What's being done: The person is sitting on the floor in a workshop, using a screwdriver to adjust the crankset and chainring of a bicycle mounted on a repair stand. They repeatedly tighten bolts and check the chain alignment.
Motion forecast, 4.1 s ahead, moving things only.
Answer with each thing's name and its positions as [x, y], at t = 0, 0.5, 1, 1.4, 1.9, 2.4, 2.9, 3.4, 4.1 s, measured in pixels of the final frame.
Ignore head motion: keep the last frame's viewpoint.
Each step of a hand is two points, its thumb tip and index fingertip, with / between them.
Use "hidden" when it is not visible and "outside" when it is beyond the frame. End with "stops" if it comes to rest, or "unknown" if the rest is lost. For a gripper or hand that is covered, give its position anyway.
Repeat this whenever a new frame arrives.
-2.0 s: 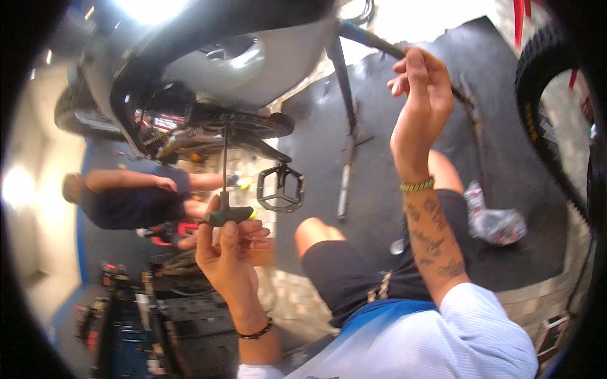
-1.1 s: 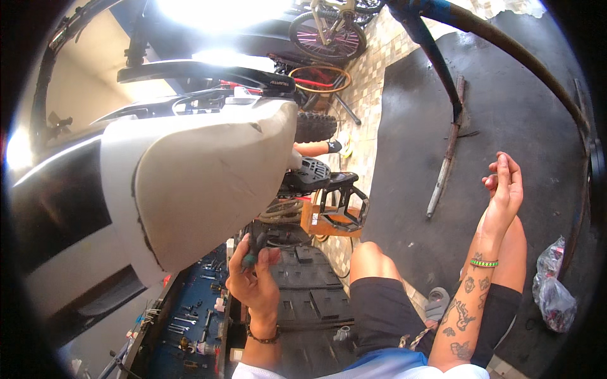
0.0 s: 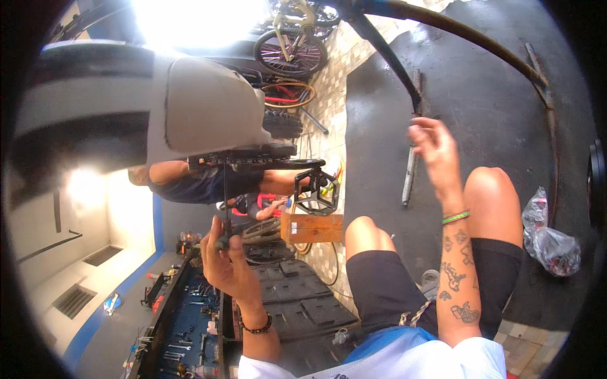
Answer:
black and green T-handle hex wrench: [227, 230] [242, 235] [293, 213] [297, 205] [291, 206] [283, 217] [314, 202] [362, 224] [305, 273]
black crank arm with pedal: [316, 189] [316, 189] [316, 189] [316, 189] [316, 189] [316, 189] [316, 189] [362, 200] [226, 231]
left hand: [235, 235]/[214, 220] [226, 242]/[237, 222] [290, 220]/[291, 205] [297, 215]/[295, 200] [290, 214]/[289, 201] [264, 215]/[276, 200] [315, 193]/[306, 183] [373, 227]/[376, 212] [300, 297]/[302, 261]
right hand: [413, 129]/[414, 122] [292, 157]/[288, 133] [295, 150]/[297, 130] [294, 152]/[297, 131] [294, 147]/[296, 123] [299, 145]/[300, 122] [305, 132]/[306, 117] [315, 106]/[316, 105] [319, 86]/[291, 89]

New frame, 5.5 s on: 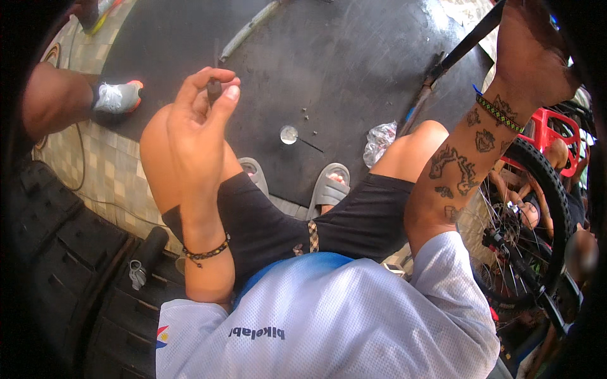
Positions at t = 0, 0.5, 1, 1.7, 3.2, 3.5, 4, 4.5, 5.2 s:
black and green T-handle hex wrench: [214, 89] [201, 122] [235, 103] [279, 84] [274, 74] [277, 62] [282, 73] [283, 69] [288, 69]
small metal bolt: [306, 117] [306, 117] [310, 101] [321, 57] [279, 13] [290, 25] [298, 36] [301, 36] [306, 35]
thin black grease brush: [309, 144] [309, 144] [309, 144] [309, 144] [305, 141] [355, 55] [344, 42] [347, 41] [350, 43]
left hand: [224, 82]/[228, 71] [186, 87]/[193, 63] [242, 83]/[246, 68] [275, 93]/[283, 79] [278, 59]/[283, 55] [277, 64]/[284, 66] [282, 72]/[289, 75] [283, 72]/[288, 76] [289, 71]/[291, 75]

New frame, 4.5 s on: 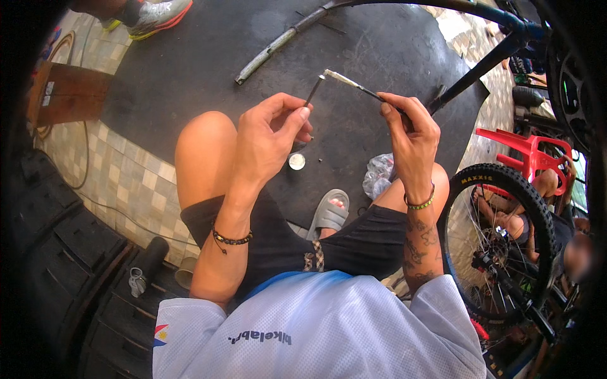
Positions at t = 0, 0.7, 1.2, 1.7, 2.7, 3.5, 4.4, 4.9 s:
black and green T-handle hex wrench: [305, 106] [310, 107] [310, 109] [307, 106] [299, 165] hidden hidden hidden
small metal bolt: [322, 77] [328, 76] [329, 73] [325, 64] [313, 124] hidden hidden hidden
thin black grease brush: [366, 91] [369, 92] [372, 91] [317, 162] hidden hidden hidden hidden
left hand: [305, 109]/[309, 113] [311, 110]/[311, 112] [312, 109]/[313, 108] [312, 103]/[312, 102] [331, 151]/[328, 145] unknown
right hand: [385, 106]/[383, 96] [388, 107]/[387, 96] [391, 107]/[390, 97] [329, 167]/[329, 164] [349, 253]/[349, 242] unknown

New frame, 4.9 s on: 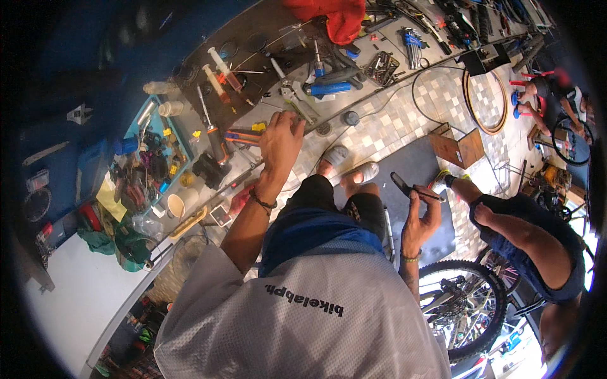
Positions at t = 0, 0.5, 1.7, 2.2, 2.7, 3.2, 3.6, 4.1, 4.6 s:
black and green T-handle hex wrench: [408, 189] [410, 215] [388, 292] [367, 270] [362, 250] [362, 243] [366, 240] [372, 245] [372, 271]
small metal bolt: [443, 199] hidden [378, 303] [363, 280] [357, 262] [353, 256] [360, 252] [365, 256] [367, 288]
left hand: [300, 121]/[292, 119] [403, 157]/[401, 158] [403, 273]/[399, 271] [384, 280]/[383, 280] [384, 298]/[383, 302] stops
right hand: [414, 194]/[417, 191] [412, 222]/[418, 222] [384, 294]/[383, 297] [366, 271]/[365, 273] [362, 251]/[360, 253] [361, 245]/[359, 246] [366, 241]/[363, 242] [372, 246]/[370, 247] [371, 272]/[369, 274]

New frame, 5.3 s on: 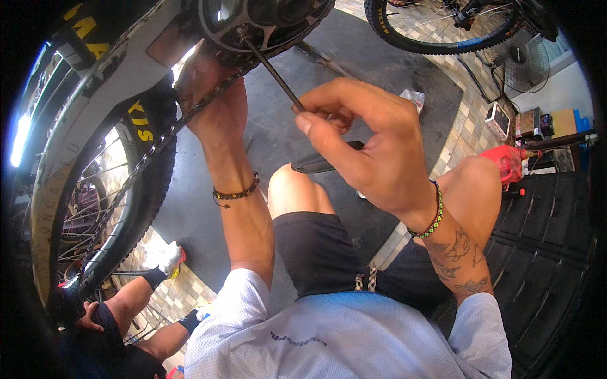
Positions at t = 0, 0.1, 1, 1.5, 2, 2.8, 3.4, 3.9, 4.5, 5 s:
black and green T-handle hex wrench: [324, 144] [324, 144] [333, 177] [367, 128] [380, 118] [372, 127] [378, 128] [368, 123] [381, 120] [388, 126]
small metal bolt: [243, 36] [241, 36] [237, 39] [256, 34] [268, 31] [269, 38] [280, 36] [262, 35] hidden hidden
left hand: [192, 73]/[202, 38] [191, 77]/[200, 40] [188, 69]/[196, 41] [261, 100]/[309, 77] [288, 65]/[325, 59] [294, 52]/[315, 71] [309, 59]/[337, 67] [293, 64]/[332, 55] [298, 63]/[335, 58] [273, 58]/[266, 36]
right hand: [309, 123]/[310, 109] [307, 121]/[309, 107] [304, 87]/[300, 92] [346, 72]/[294, 73] [392, 104]/[401, 77] [368, 171]/[398, 147] [410, 155]/[435, 138] [347, 158]/[387, 120] [367, 130]/[399, 116] [395, 115]/[394, 135]

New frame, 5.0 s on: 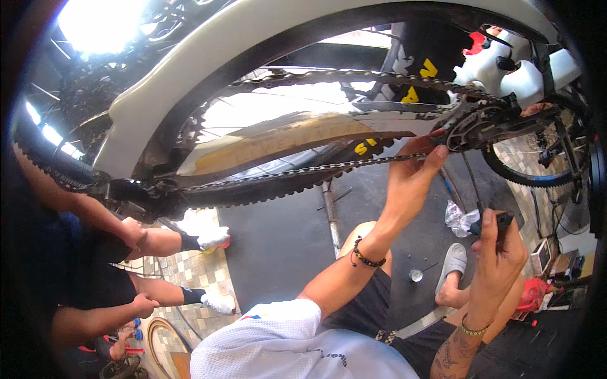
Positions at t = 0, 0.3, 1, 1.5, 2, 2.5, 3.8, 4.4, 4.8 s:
black and green T-handle hex wrench: [485, 216] [474, 211] [473, 214] [460, 233] [388, 244] [386, 260] [437, 237] [425, 288] [369, 297]
black crank arm with pedal: [567, 152] [567, 152] [567, 152] [567, 152] [573, 150] hidden [340, 216] [404, 221] [405, 221]
left hand: [444, 151]/[439, 132] [431, 140]/[426, 125] [431, 142]/[425, 126] [449, 191]/[464, 195] [398, 221]/[407, 228] [390, 247]/[398, 247] [437, 245]/[432, 236] [424, 278]/[417, 274] [361, 287]/[354, 282]
right hand: [491, 211]/[484, 223] [489, 199]/[470, 222] [501, 208]/[472, 215] [480, 227]/[456, 246] [590, 174]/[585, 154] unknown

